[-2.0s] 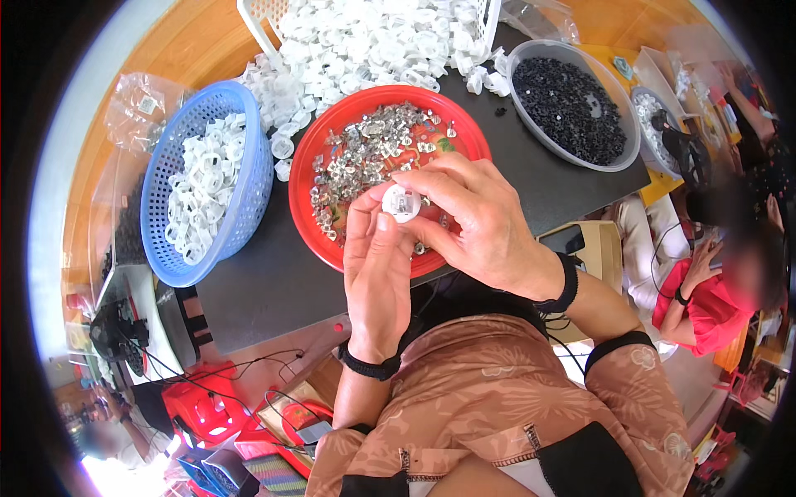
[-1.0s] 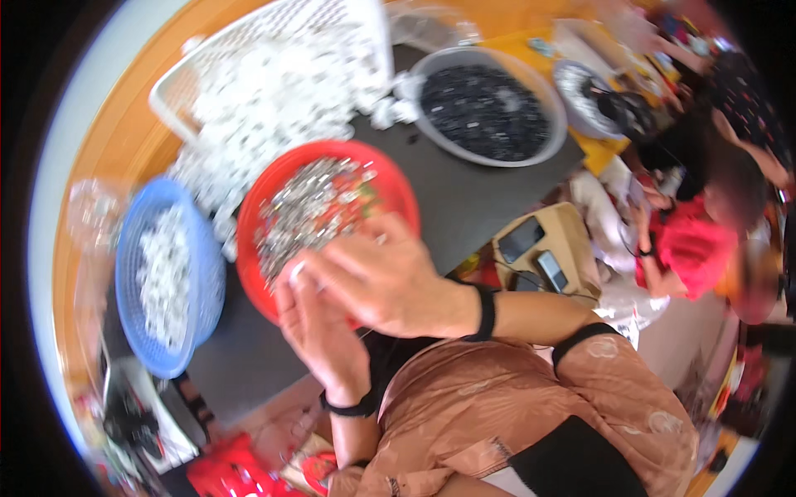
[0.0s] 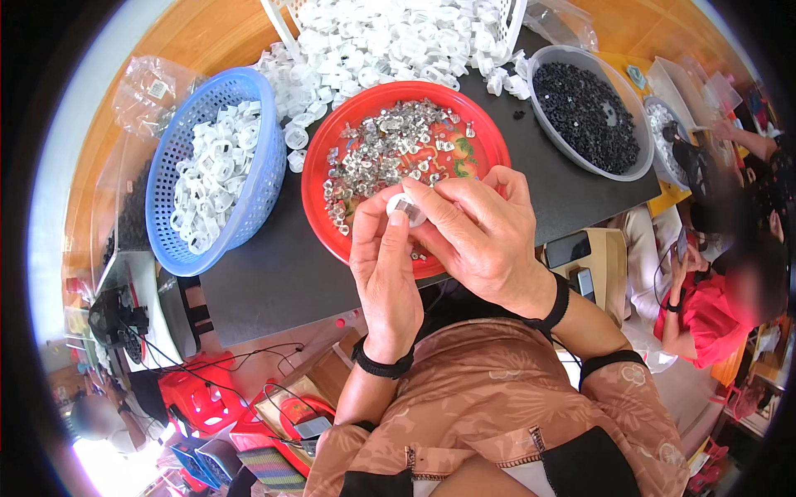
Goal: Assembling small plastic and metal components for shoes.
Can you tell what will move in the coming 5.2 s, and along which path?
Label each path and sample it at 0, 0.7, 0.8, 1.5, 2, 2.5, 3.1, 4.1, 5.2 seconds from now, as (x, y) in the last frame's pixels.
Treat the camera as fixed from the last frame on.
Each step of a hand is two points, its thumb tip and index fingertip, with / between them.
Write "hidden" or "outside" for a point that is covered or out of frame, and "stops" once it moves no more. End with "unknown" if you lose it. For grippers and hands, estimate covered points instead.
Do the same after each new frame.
white plastic disc: (405, 210) (407, 216) (407, 218) (359, 222) (343, 224) (344, 227) (346, 229) (331, 223) (403, 232)
left hand: (391, 215)/(398, 189) (392, 217)/(397, 195) (389, 221)/(396, 197) (343, 223)/(353, 199) (325, 225)/(335, 203) (330, 228)/(335, 210) (330, 234)/(337, 211) (314, 223)/(319, 200) (394, 211)/(410, 204)
right hand: (422, 227)/(415, 185) (429, 231)/(417, 194) (423, 235)/(415, 196) (474, 178)/(468, 178) (439, 199)/(418, 170) (434, 154)/(408, 130) (458, 121)/(445, 114) (484, 129)/(487, 128) (467, 166)/(468, 153)

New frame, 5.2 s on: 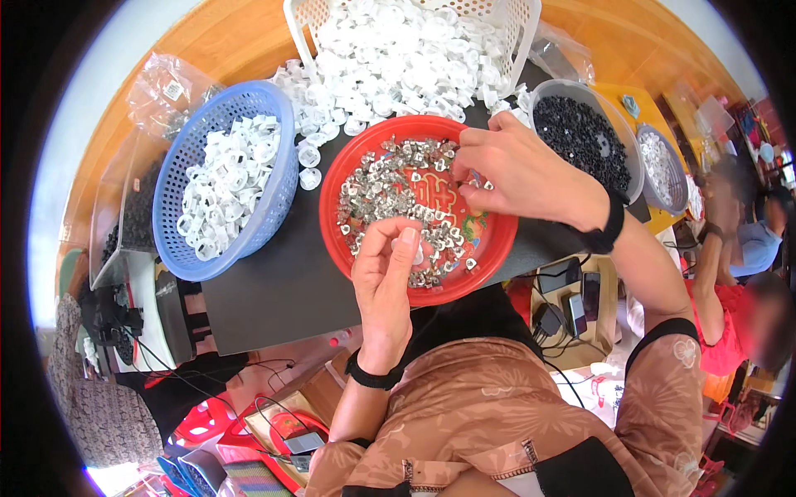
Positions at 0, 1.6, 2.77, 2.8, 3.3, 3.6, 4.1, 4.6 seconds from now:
white plastic disc: (412, 251) (404, 245) (420, 252) (420, 252) (421, 232) (427, 229) (423, 236) (427, 240)
left hand: (405, 231)/(419, 225) (417, 235)/(413, 225) (406, 232)/(418, 224) (405, 232)/(418, 225) (393, 224)/(420, 202) (413, 237)/(422, 203) (418, 254)/(413, 216) (429, 257)/(425, 224)
right hand: (472, 193)/(473, 180) (444, 226)/(448, 218) (445, 234)/(439, 224) (444, 234)/(438, 224) (449, 242)/(456, 234) (448, 239)/(460, 233) (441, 256)/(452, 248) (449, 256)/(455, 244)

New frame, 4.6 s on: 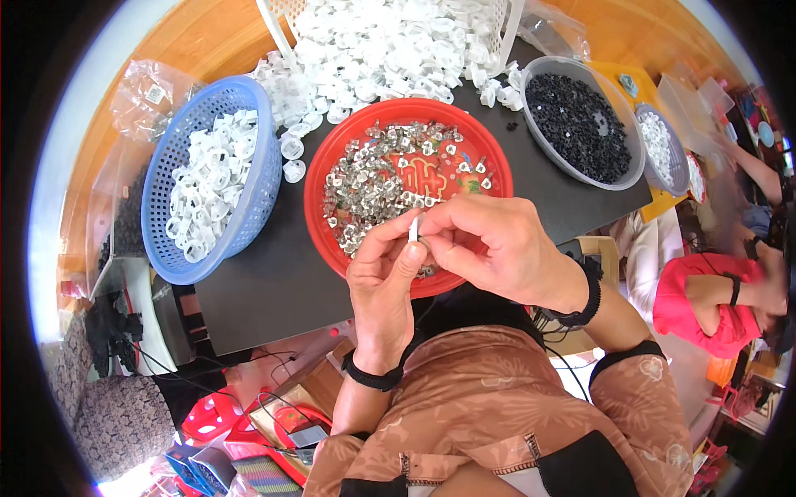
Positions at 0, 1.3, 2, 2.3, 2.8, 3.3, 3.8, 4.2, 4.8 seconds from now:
white plastic disc: (414, 230) (459, 257) hidden hidden hidden hidden hidden hidden hidden
white plastic disc: hidden hidden hidden hidden hidden (486, 102) (424, 202) (421, 218) (414, 215)
left hand: (417, 248)/(412, 213) (458, 273)/(455, 233) (466, 288)/(469, 261) (455, 291)/(462, 267) (420, 291)/(427, 273) (398, 297)/(395, 280) (410, 227)/(403, 190) (404, 230)/(402, 203) (398, 227)/(395, 197)
right hand: (438, 246)/(443, 234) (489, 231)/(488, 223) (444, 131)/(439, 129) (452, 214)/(418, 197) (445, 214)/(421, 195) (494, 95)/(487, 92) (434, 193)/(424, 188) (430, 207)/(416, 197) (422, 207)/(402, 202)

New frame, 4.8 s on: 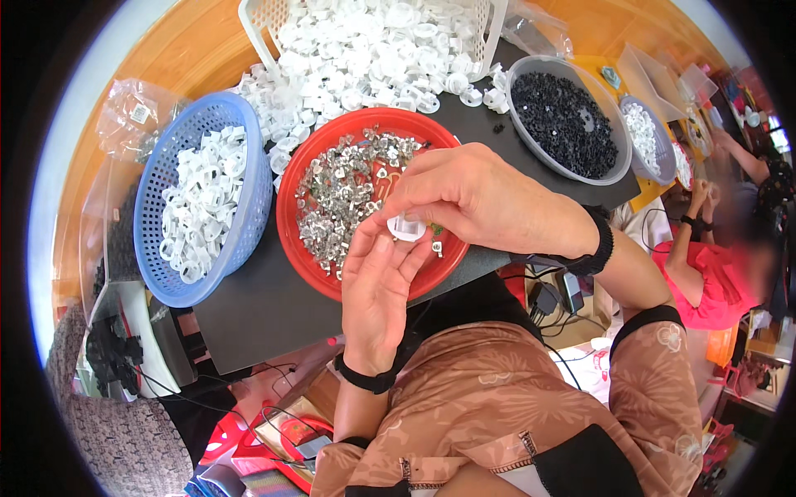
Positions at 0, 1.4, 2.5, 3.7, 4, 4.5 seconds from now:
white plastic disc: (407, 225) (389, 226) (408, 234) (398, 225) stops
left hand: (392, 237)/(387, 208) (369, 237)/(371, 201) (392, 228)/(392, 217) (380, 235)/(377, 198) (372, 237)/(375, 201) (377, 237)/(379, 209)
right hand: (415, 216)/(395, 213) (424, 148)/(423, 145) (410, 214)/(405, 206) (418, 234)/(420, 224) (417, 249)/(404, 230) (402, 243)/(388, 218)

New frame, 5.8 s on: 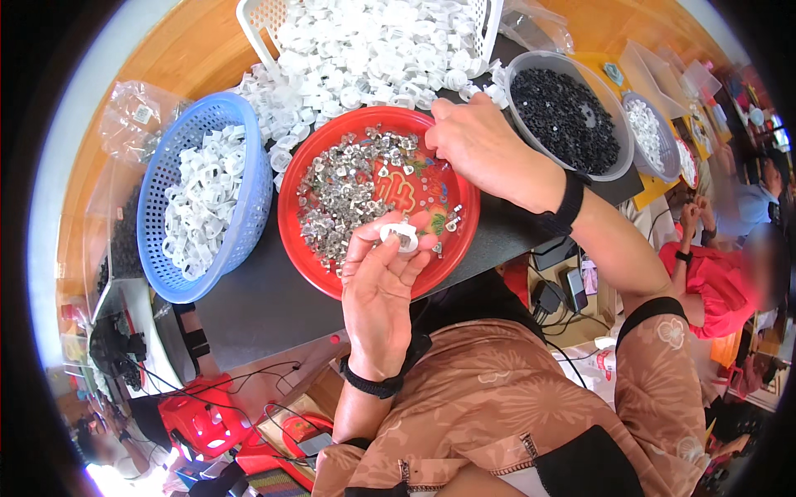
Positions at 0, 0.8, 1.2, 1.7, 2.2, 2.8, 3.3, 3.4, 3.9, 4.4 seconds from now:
left hand: (384, 240)/(392, 214) (377, 227)/(389, 217) (379, 227)/(392, 215) (376, 224)/(391, 212) (383, 229)/(391, 216) (368, 228)/(387, 195) (379, 230)/(393, 196) (378, 234)/(388, 197) (381, 246)/(366, 206) (412, 262)/(393, 220)
right hand: (442, 145)/(446, 152) (437, 141)/(443, 140) (432, 158)/(438, 149) (415, 210)/(406, 206) (416, 222)/(412, 215) (424, 219)/(424, 210) (416, 234)/(424, 225) (415, 236)/(424, 227) (405, 245)/(422, 230) (420, 254)/(424, 241)

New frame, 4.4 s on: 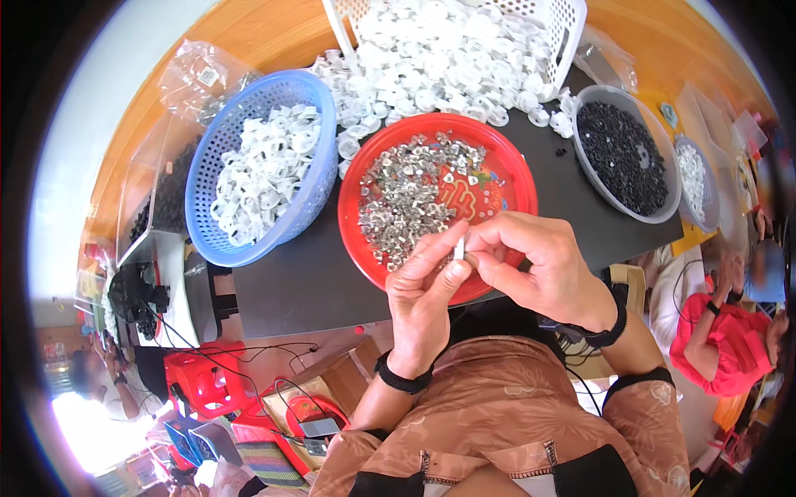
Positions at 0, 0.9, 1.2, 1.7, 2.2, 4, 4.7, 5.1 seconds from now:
left hand: (467, 267)/(457, 223) (439, 254)/(449, 243) (456, 269)/(458, 256) (460, 276)/(463, 266) (467, 284)/(470, 272) (349, 243)/(364, 240) (358, 243)/(371, 239) (361, 244)/(374, 242)
right hand: (478, 260)/(485, 249) (544, 198)/(541, 184) (464, 162)/(458, 136) (522, 161)/(500, 145) (590, 165)/(591, 113) (506, 146)/(497, 143) (452, 139)/(449, 134) (448, 142)/(452, 136)

